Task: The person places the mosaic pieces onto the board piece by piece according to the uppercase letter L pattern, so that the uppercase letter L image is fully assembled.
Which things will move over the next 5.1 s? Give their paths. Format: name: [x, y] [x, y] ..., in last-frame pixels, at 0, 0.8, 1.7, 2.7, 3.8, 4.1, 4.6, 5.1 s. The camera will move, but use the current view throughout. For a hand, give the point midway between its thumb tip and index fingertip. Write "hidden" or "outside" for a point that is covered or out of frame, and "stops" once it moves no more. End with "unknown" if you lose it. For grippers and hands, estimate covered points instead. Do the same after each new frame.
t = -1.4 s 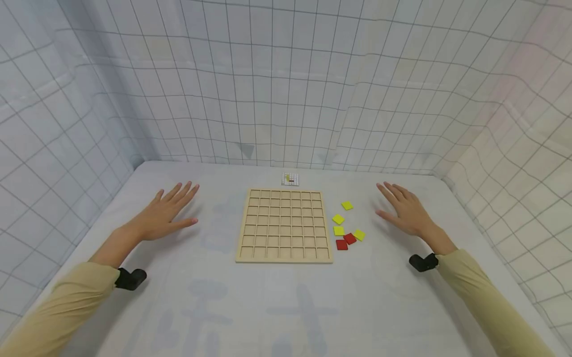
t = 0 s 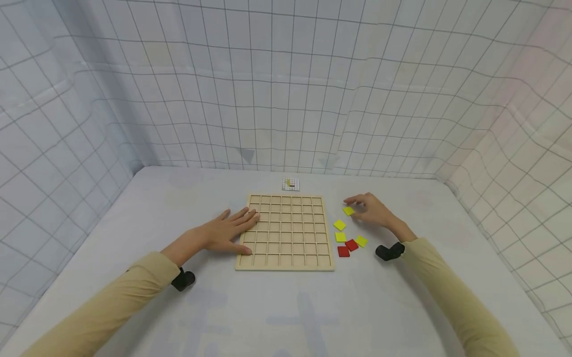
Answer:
yellow square tile: [349, 211] [349, 211] [334, 205] [287, 202] [275, 207] stops
right hand: [339, 209] [342, 213] [326, 207] [280, 203] [267, 208] [267, 208] [275, 202] [302, 197]

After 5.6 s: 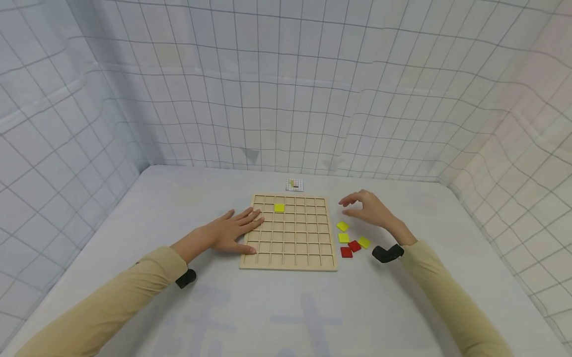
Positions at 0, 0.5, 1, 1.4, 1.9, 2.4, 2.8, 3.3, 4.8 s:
yellow square tile: [342, 227] [342, 227] [344, 227] [345, 225] [344, 222] [327, 215] [303, 213] [283, 213] [279, 216]
right hand: [332, 209] [334, 222] [335, 225] [338, 226] [336, 225] [320, 217] [296, 214] [275, 214] [285, 209]

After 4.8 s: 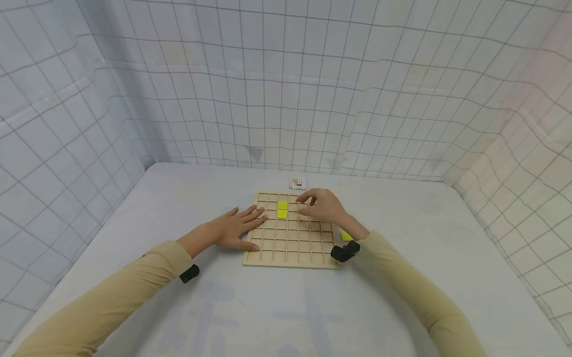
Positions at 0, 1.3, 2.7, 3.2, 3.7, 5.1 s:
yellow square tile: [367, 241] [367, 241] [370, 239] [367, 232] [352, 221] [291, 216]
right hand: [288, 207] [354, 229] [362, 239] [360, 234] [344, 223] [284, 217]

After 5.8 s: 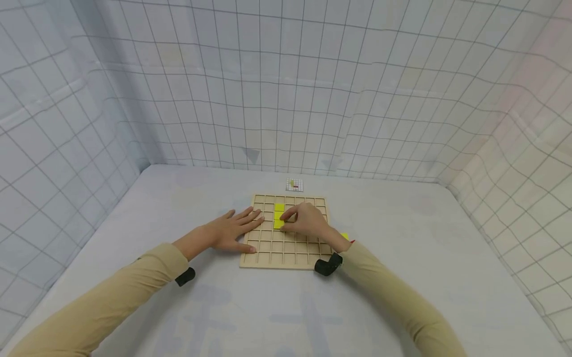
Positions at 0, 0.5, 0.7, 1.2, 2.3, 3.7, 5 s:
yellow square tile: [345, 236] [345, 236] [345, 236] [345, 236] [345, 236] [342, 232] [284, 228]
right hand: [271, 225] [271, 225] [271, 224] [290, 215] [334, 236] [334, 233] [278, 230]

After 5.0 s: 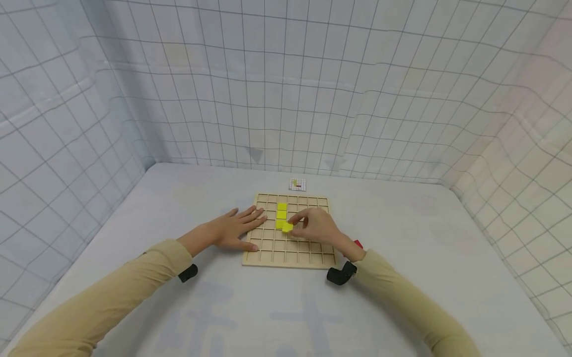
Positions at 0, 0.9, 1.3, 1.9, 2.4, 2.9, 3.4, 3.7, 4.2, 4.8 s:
right hand: [280, 229] [272, 234] [275, 231] [304, 221] [333, 223] [345, 237] [346, 244] [347, 246] [349, 248] [342, 240]

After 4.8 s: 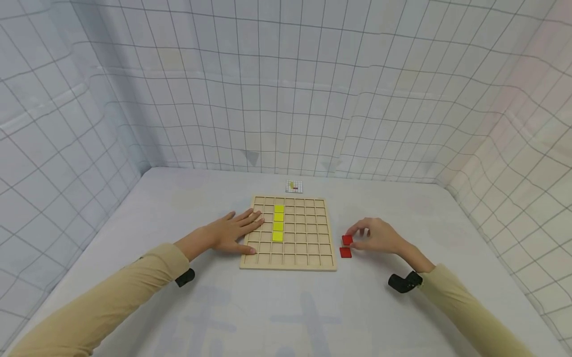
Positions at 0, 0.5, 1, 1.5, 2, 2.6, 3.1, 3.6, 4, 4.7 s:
red square tile: [348, 240] [324, 233] [305, 230] [291, 234] stops
right hand: [339, 241] [316, 234] [296, 231] [283, 235] [282, 236] [284, 235] [305, 230] [329, 237] [337, 249] [339, 253]

